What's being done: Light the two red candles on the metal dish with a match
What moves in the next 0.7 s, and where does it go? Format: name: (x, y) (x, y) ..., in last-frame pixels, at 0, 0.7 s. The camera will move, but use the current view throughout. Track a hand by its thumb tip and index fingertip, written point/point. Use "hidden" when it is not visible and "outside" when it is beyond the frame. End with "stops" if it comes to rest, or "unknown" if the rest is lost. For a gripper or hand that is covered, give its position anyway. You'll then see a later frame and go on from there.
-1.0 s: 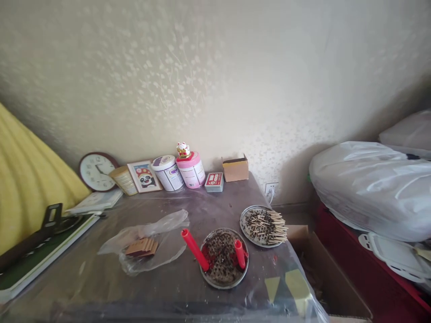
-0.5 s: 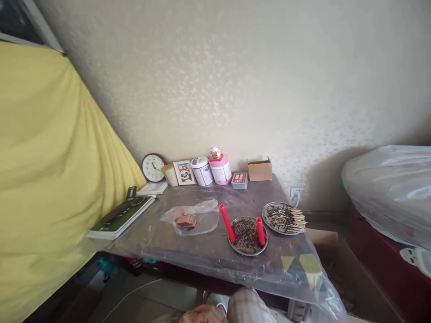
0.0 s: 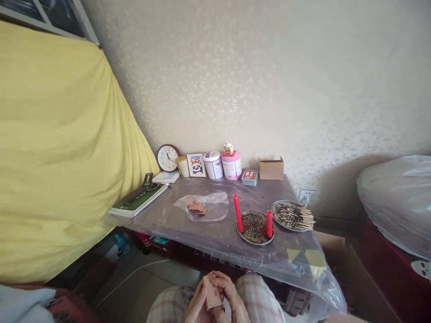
small brown matchbox: (212, 292) (214, 303)
left hand: (205, 287)/(212, 277) (206, 300)/(210, 273)
right hand: (214, 305)/(210, 284) (218, 319)/(219, 282)

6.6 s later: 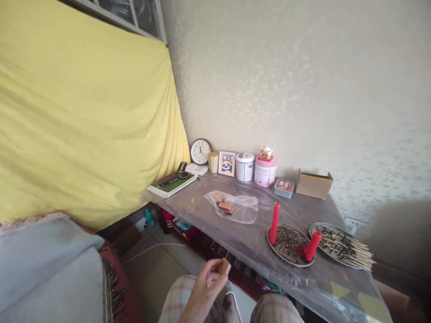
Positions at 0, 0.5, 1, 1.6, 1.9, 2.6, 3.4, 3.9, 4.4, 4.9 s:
small brown matchbox: (225, 267) (233, 285) (235, 288) (244, 303) (248, 315) outside (248, 318) (244, 321) outside outside
left hand: (228, 271)/(226, 264) (226, 288)/(231, 278) (223, 288)/(244, 289) (237, 314)/(243, 282) (232, 305)/(245, 285) (236, 304)/(247, 293) (236, 304)/(250, 293) (233, 306)/(246, 295) outside/(258, 316) outside/(257, 320)

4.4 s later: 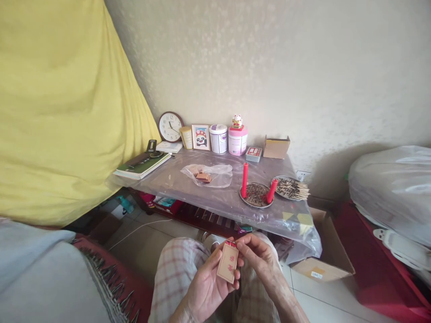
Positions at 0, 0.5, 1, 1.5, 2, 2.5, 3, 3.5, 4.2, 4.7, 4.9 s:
small brown matchbox: (228, 263) (229, 263) (228, 265) (227, 266) (227, 269) (227, 270) (226, 263) (222, 248) (221, 237) (221, 228) (221, 228)
wooden matchstick: hidden hidden hidden hidden hidden (236, 254) (246, 241) (237, 241) (257, 221) (240, 238) (234, 237)
left hand: (221, 250)/(233, 242) (221, 251)/(233, 245) (222, 251)/(232, 249) (222, 251)/(232, 249) (222, 254)/(233, 251) (222, 254)/(235, 248) (221, 249)/(232, 240) (216, 238)/(222, 225) (212, 231)/(217, 218) (212, 222)/(216, 212) (213, 222)/(216, 211)
right hand: (237, 241)/(239, 249) (238, 240)/(241, 251) (240, 246)/(229, 244) (239, 246)/(231, 248) (238, 248)/(235, 253) (241, 249)/(238, 256) (255, 236)/(245, 238) (244, 236)/(241, 243) (255, 227)/(252, 229) (239, 240)/(241, 240) (238, 240)/(239, 240)

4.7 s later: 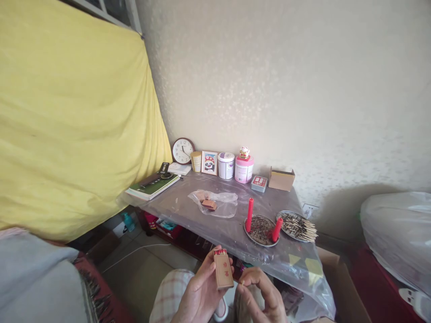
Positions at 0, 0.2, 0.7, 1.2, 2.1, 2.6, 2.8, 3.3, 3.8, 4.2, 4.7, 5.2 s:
small brown matchbox: (223, 269) (224, 270) (225, 271) (227, 268) (230, 267) (227, 266) (230, 267) (229, 263) (232, 265) (232, 264) (232, 263) (233, 260)
wooden matchstick: (242, 284) (236, 283) (236, 284) (240, 280) (243, 275) (269, 253) (269, 257) (258, 257) (247, 262) (242, 263) stops
left hand: (215, 261)/(219, 250) (216, 261)/(219, 249) (217, 261)/(221, 255) (216, 260)/(220, 257) (228, 277)/(225, 255) (226, 271)/(227, 260) (227, 274)/(229, 261) (227, 270)/(229, 259) (231, 269)/(234, 258) (229, 267)/(231, 260) (229, 264)/(230, 259) (228, 260)/(231, 256)
right hand: (241, 288)/(243, 288) (240, 287)/(241, 287) (238, 288)/(239, 289) (241, 283)/(241, 286) (243, 281)/(243, 283) (268, 258)/(268, 249) (269, 258)/(268, 253) (268, 258)/(264, 260) (253, 269)/(253, 266) (249, 273)/(244, 266) (247, 273)/(243, 264) (250, 271)/(244, 264)

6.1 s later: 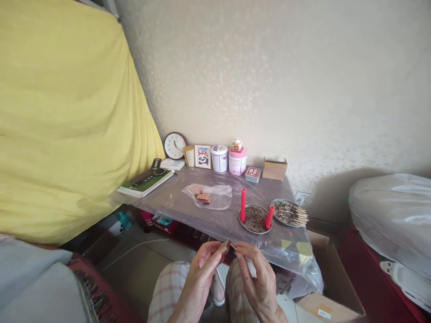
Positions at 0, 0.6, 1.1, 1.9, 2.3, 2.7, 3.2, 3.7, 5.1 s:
small brown matchbox: (224, 249) (223, 246) (221, 245) (210, 251) (210, 251) (209, 252) (208, 252) (206, 252) (204, 252)
wooden matchstick: (234, 248) (230, 247) (244, 232) (252, 223) (254, 219) (253, 213) (252, 201) (250, 192) (249, 190)
left hand: (220, 250)/(224, 247) (216, 247)/(221, 243) (214, 248)/(217, 243) (201, 253)/(204, 250) (202, 252)/(205, 248) (201, 256)/(204, 252) (199, 256)/(201, 251) (196, 255)/(199, 252) (195, 255)/(197, 252)
right hand: (241, 258)/(236, 251) (238, 258)/(232, 253) (251, 239)/(249, 237) (259, 227)/(258, 229) (262, 222)/(262, 222) (261, 219)/(263, 220) (260, 204)/(259, 206) (256, 195)/(255, 197) (255, 193)/(254, 195)

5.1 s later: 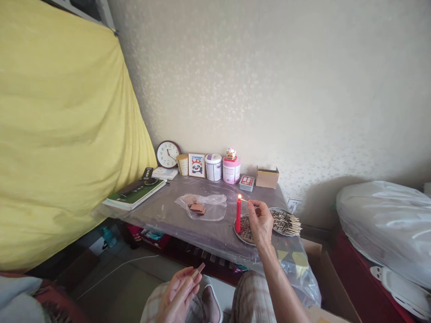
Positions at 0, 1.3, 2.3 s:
wooden matchstick: (244, 200) (280, 216) (274, 218)
right hand: (250, 203)/(248, 205) (290, 220)/(289, 221) (281, 219)/(279, 221)

